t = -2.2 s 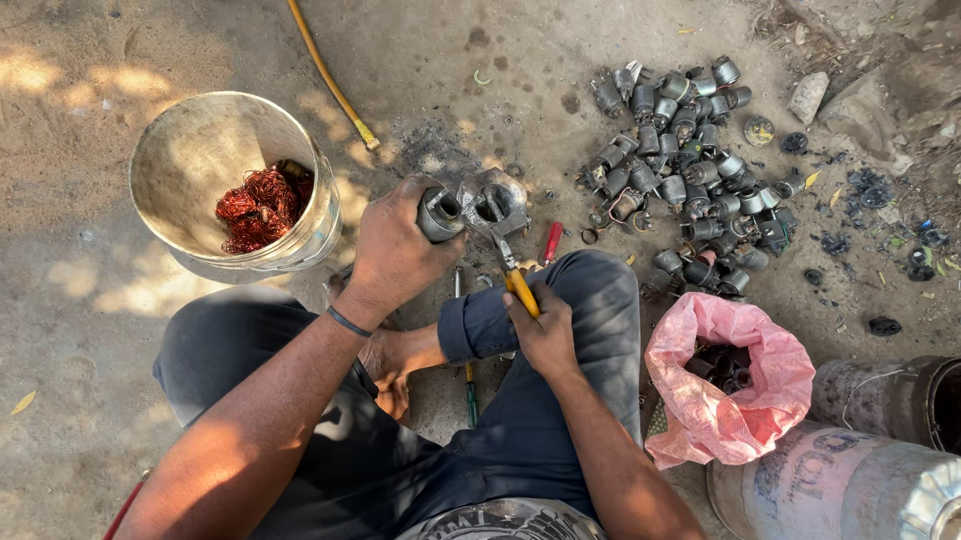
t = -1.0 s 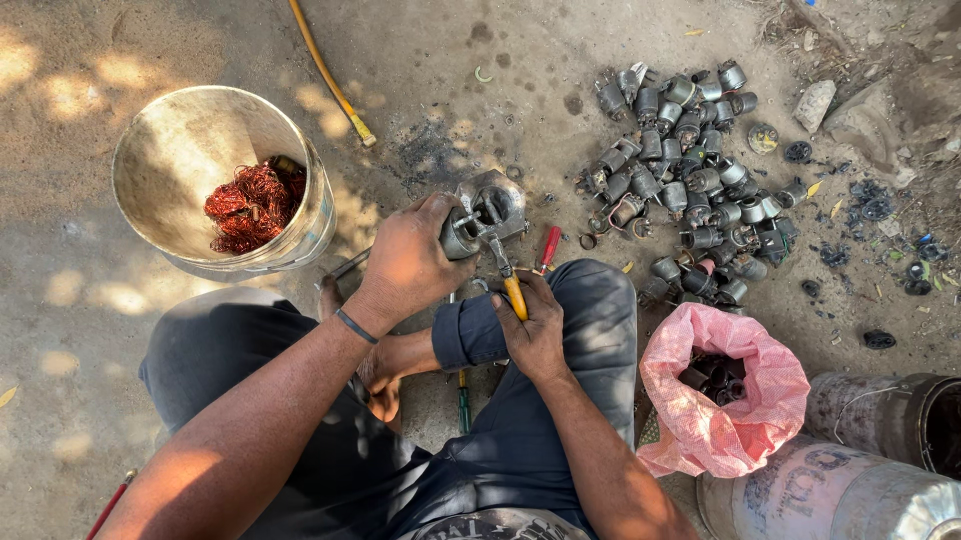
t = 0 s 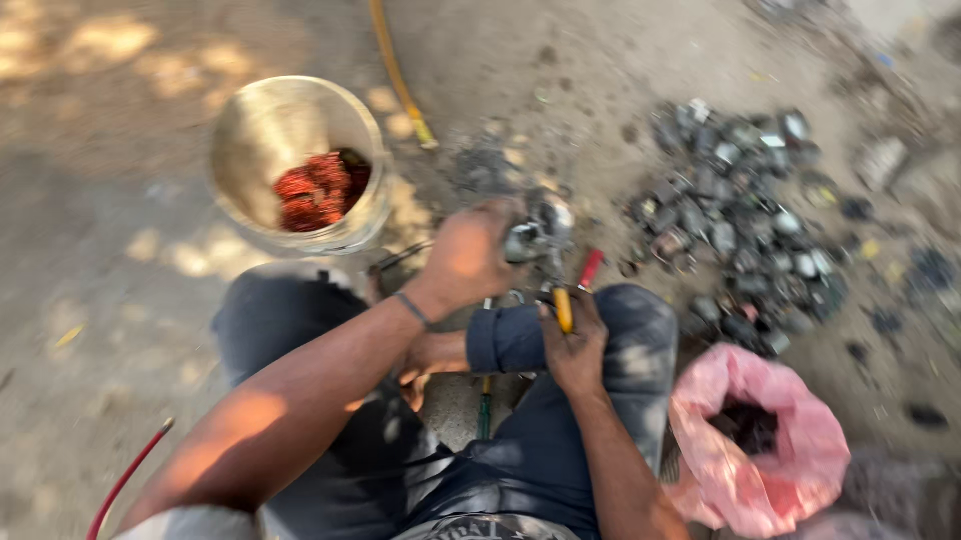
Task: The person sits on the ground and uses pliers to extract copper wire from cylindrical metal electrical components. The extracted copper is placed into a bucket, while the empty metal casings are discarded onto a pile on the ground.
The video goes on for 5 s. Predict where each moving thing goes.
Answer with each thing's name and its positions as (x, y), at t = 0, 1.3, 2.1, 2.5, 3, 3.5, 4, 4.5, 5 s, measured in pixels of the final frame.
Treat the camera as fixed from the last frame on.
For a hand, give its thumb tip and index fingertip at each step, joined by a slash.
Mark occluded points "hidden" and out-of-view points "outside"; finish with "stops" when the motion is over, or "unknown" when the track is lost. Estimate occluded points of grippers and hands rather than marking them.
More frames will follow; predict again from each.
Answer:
yellow-handled pliers: (559, 294) (569, 270) (563, 282) (562, 287) (587, 301) (584, 289) (575, 295) (587, 297) (594, 315)
cylindrical metal solenoid: (521, 240) (519, 226) (538, 245) (547, 257) (554, 244) (559, 248) (546, 269) (551, 279) (536, 297)
left hand: (526, 268)/(516, 214) (527, 251)/(523, 190) (542, 257)/(540, 202) (531, 261)/(547, 214) (547, 267)/(567, 212) (558, 253)/(572, 215) (557, 267)/(567, 227) (537, 280)/(571, 235) (537, 319)/(568, 267)
right hand: (544, 307)/(551, 294) (554, 289)/(569, 274) (550, 303)/(603, 260) (550, 308)/(589, 268) (560, 305)/(584, 279) (558, 301)/(583, 280) (567, 313)/(596, 280) (578, 315)/(611, 280) (598, 321)/(627, 282)

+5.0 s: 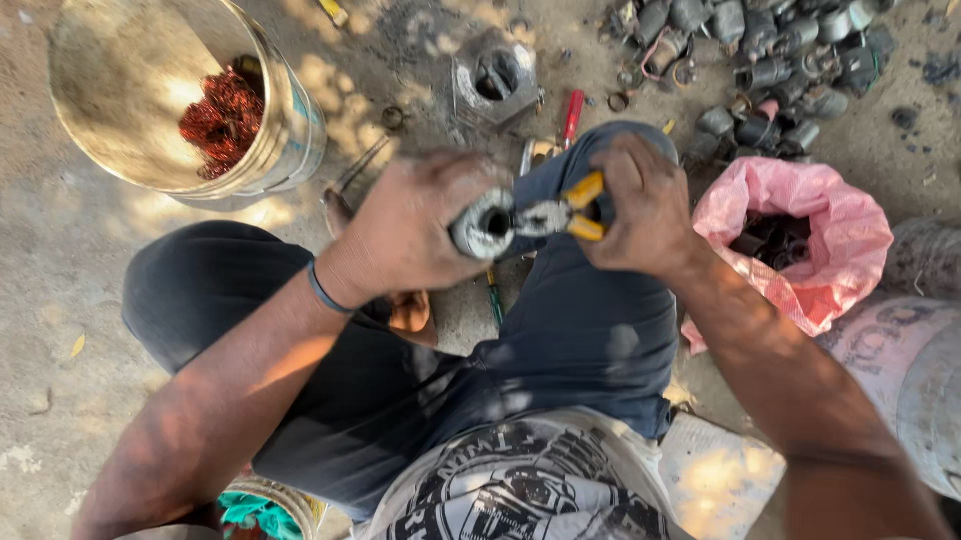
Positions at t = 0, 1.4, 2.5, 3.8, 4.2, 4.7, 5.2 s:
yellow-handled pliers: (569, 214) (459, 271) (409, 279) (413, 294) (398, 269) (371, 268) (410, 321)
cylindrical metal solenoid: (483, 225) (456, 155) (429, 149) (451, 174) (444, 156) (415, 136) (460, 215)
left hand: (496, 247)/(507, 178) (501, 183)/(462, 109) (498, 152)/(424, 95) (492, 196)/(464, 137) (500, 173)/(449, 105) (482, 137)/(404, 85) (472, 277)/(473, 208)
right hand: (579, 217)/(596, 164) (460, 341)/(398, 296) (387, 368)/(358, 353) (415, 410)/(306, 351) (378, 402)/(283, 284) (379, 385)/(294, 319) (430, 434)/(382, 415)

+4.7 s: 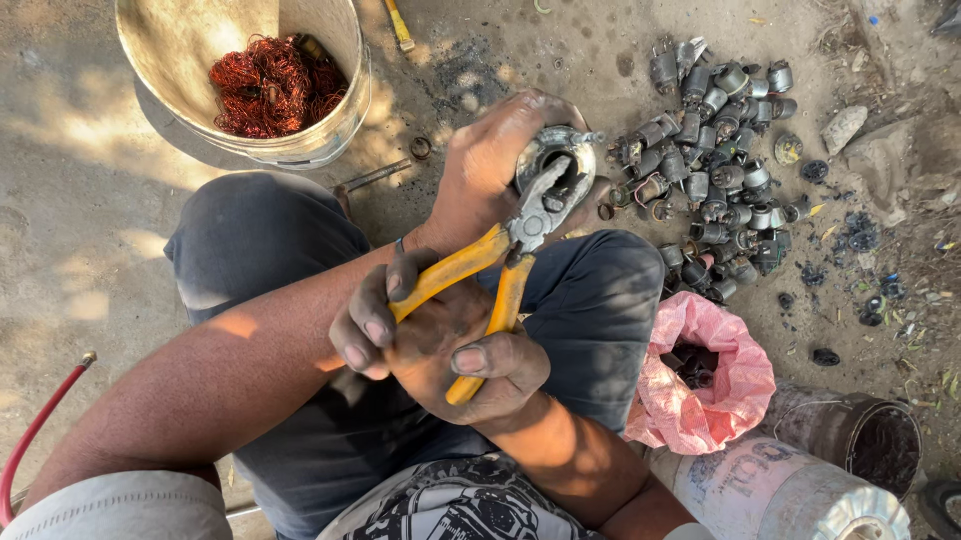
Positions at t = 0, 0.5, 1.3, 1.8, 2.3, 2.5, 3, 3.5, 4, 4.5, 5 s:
yellow-handled pliers: (508, 258) (506, 316) (491, 295) (467, 268) (458, 270) (465, 263) (511, 243) (504, 242) (484, 275) (494, 271) (489, 264)
cylindrical metal solenoid: (556, 166) (552, 243) (496, 124) (493, 117) (479, 101) (462, 102) (479, 108) (486, 105) (530, 177) (497, 122) (498, 137)
left hand: (604, 191)/(580, 127) (532, 298)/(574, 242) (542, 168)/(511, 121) (503, 53)/(501, 97) (472, 44)/(490, 87) (473, 43)/(482, 67) (493, 59)/(487, 62) (533, 97)/(501, 104) (539, 220)/(558, 139) (521, 76)/(523, 85) (514, 87)/(534, 101)
right hand: (474, 364)/(402, 276) (503, 423)/(444, 395) (481, 361)/(434, 305) (448, 289)/(452, 297) (443, 297)/(447, 290) (455, 296)/(467, 261) (480, 281)/(490, 285) (489, 279)/(487, 271) (491, 307)/(475, 316) (505, 330)/(466, 309) (527, 328)/(475, 317)

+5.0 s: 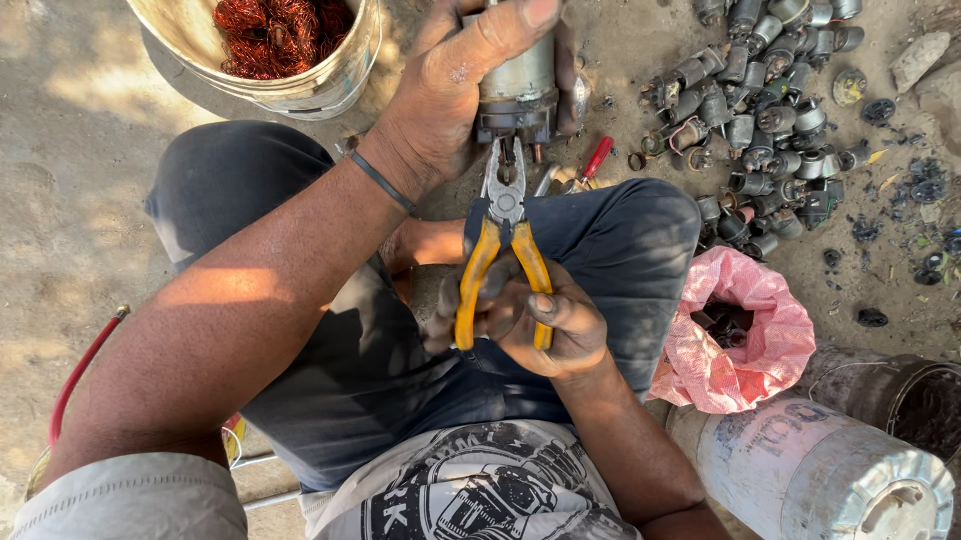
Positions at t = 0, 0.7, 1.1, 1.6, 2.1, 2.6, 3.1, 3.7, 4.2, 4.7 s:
yellow-handled pliers: (505, 233) (512, 234) (500, 240) (510, 232) (583, 226) (666, 298) (648, 327) (542, 216) (504, 251) (516, 250)
cylindrical metal solenoid: (518, 83) (527, 86) (515, 89) (518, 86) (529, 98) (509, 115) (509, 115) (504, 97) (513, 90) (521, 98)
left hand: (540, 16)/(564, 36) (565, 39)/(570, 44) (537, 38)/(558, 53) (543, 28)/(554, 47) (541, 38)/(541, 65) (523, 44)/(501, 61) (540, 60)/(508, 64) (542, 52)/(530, 33) (522, 11)/(544, 46) (531, 27)/(560, 69)
right hand: (546, 305)/(488, 292) (513, 320)/(494, 313) (519, 328)/(470, 303) (531, 325)/(481, 291) (541, 265)/(555, 240) (590, 308)/(579, 264) (519, 237)/(530, 212) (513, 238)/(516, 233) (537, 336)/(487, 306) (542, 335)/(521, 330)

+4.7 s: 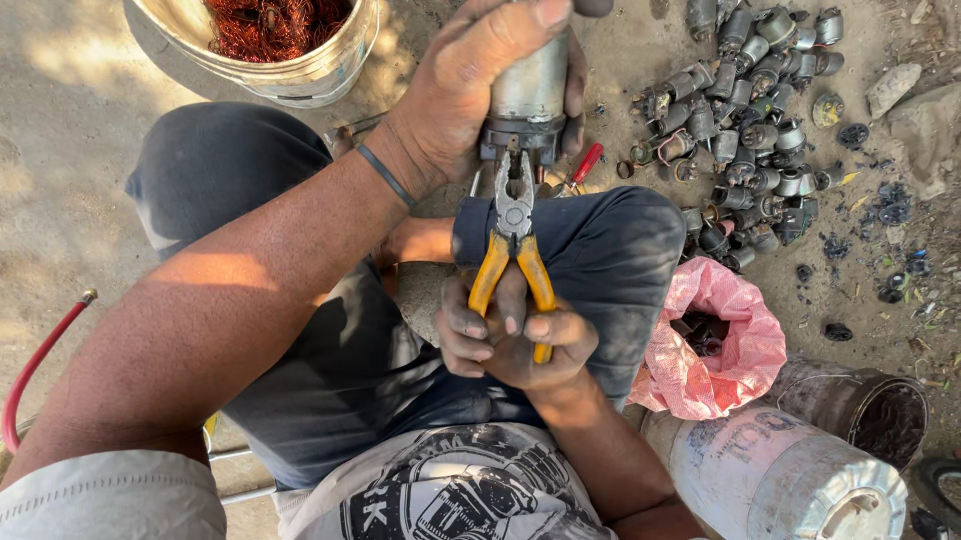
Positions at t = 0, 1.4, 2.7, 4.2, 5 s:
yellow-handled pliers: (514, 245) (516, 233) (505, 178) (462, 190) (462, 190)
cylindrical metal solenoid: (529, 90) (527, 82) (520, 50) (528, 57) (538, 74)
left hand: (544, 18)/(567, 64) (545, 15)/(560, 39) (532, 5)/outside (560, 27)/(542, 47) (559, 39)/(554, 51)
right hand: (537, 330)/(515, 325) (538, 319)/(486, 292) (500, 182)/(521, 178) (547, 112)/(547, 105) (544, 121)/(541, 107)

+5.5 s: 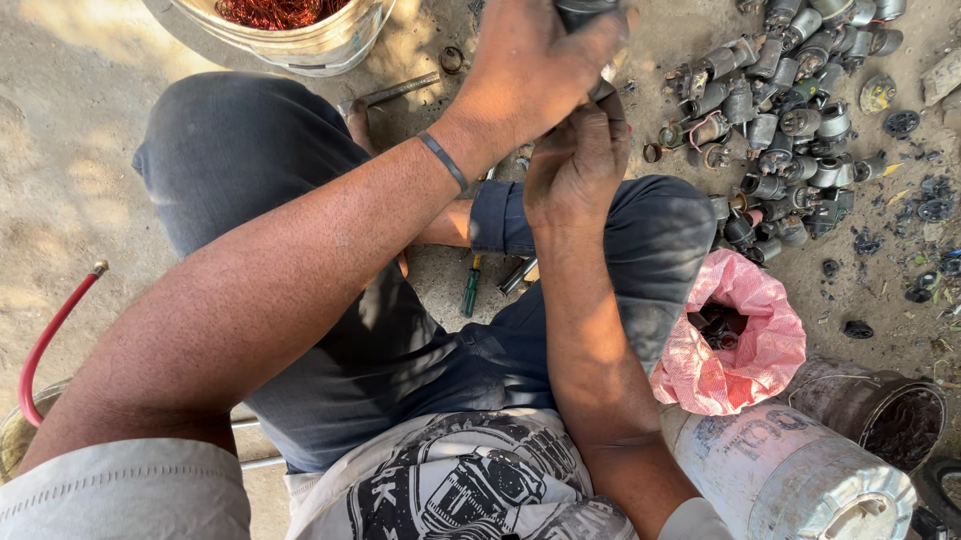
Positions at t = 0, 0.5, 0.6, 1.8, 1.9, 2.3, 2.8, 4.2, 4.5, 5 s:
yellow-handled pliers: (487, 166) (487, 166) (493, 164) (569, 138) (595, 164) (551, 228) (562, 181) (588, 187) (571, 182) (567, 178)
cylindrical metal solenoid: (592, 45) (558, 23) outside outside outside outside outside outside stops
left hand: (625, 21)/(602, 13) outside outside outside outside outside outside outside outside outside
right hand: (584, 100)/(582, 79) (513, 117)/(517, 114) (470, 144)/(482, 132) (567, 221)/(558, 143) (578, 241)/(555, 160) (589, 359)/(519, 283) (543, 297)/(515, 249) (603, 301)/(556, 263) (595, 300)/(547, 252) (584, 290)/(538, 252)

